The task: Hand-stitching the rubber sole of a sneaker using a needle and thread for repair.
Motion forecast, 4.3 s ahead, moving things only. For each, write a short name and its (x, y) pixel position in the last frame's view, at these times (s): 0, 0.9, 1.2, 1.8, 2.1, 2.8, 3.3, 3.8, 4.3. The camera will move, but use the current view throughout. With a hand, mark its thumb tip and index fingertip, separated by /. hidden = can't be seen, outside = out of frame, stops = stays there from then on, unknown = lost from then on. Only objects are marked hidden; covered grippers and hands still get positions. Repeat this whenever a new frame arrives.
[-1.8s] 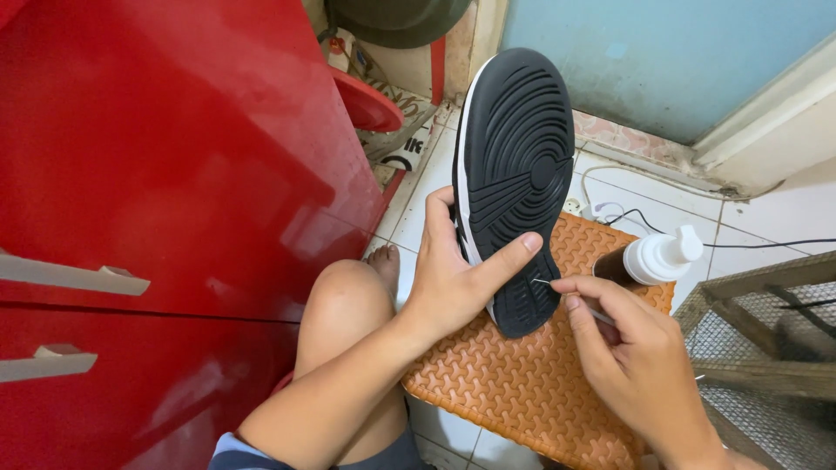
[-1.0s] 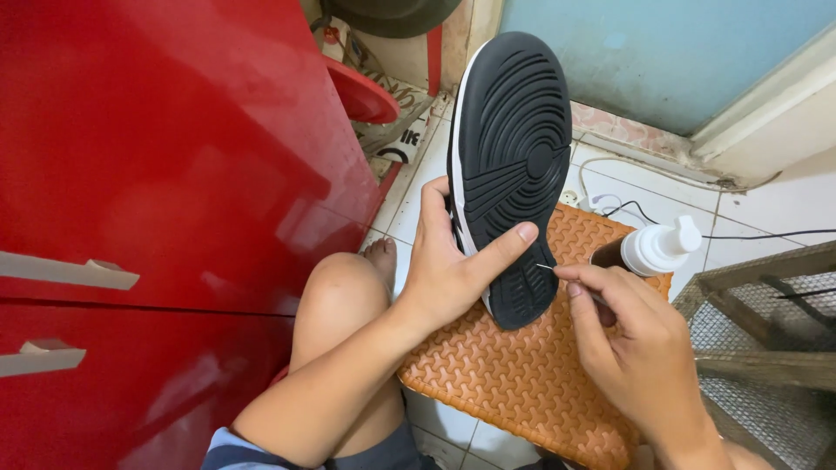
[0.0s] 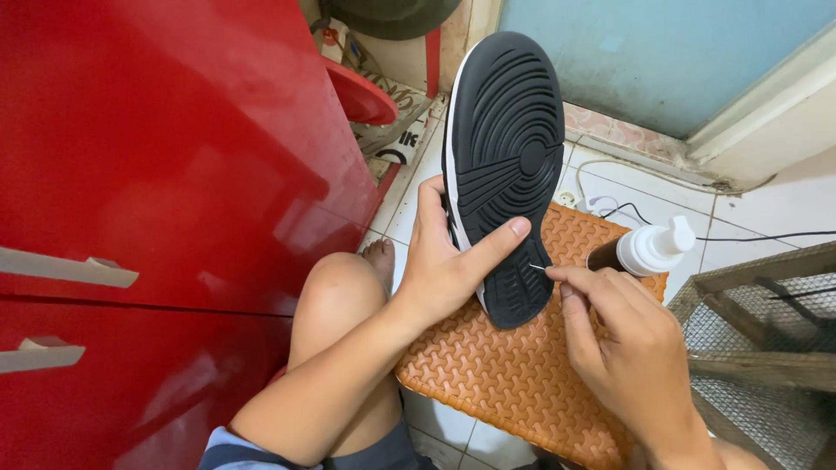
black and white sneaker: (504, 174) (534, 185) (534, 184) (533, 185) (537, 188) (523, 177) stops
thin metal needle tool: (551, 272) (543, 280) (544, 280) (537, 281) (538, 282) (542, 275) (540, 275) stops
left hand: (517, 226)/(467, 189) (519, 227)/(499, 175) (518, 225)/(504, 179) (517, 223)/(504, 175) (521, 228)/(504, 174) (509, 212)/(505, 182) (508, 210)/(505, 187) (508, 211)/(506, 183) (512, 216)/(503, 180)
right hand: (572, 290)/(551, 272) (571, 295)/(544, 279) (568, 295)/(545, 281) (568, 294)/(541, 279) (566, 294)/(541, 284) (565, 291)/(544, 276) (564, 291)/(541, 274) (556, 293)/(533, 275) (552, 289)/(534, 275)

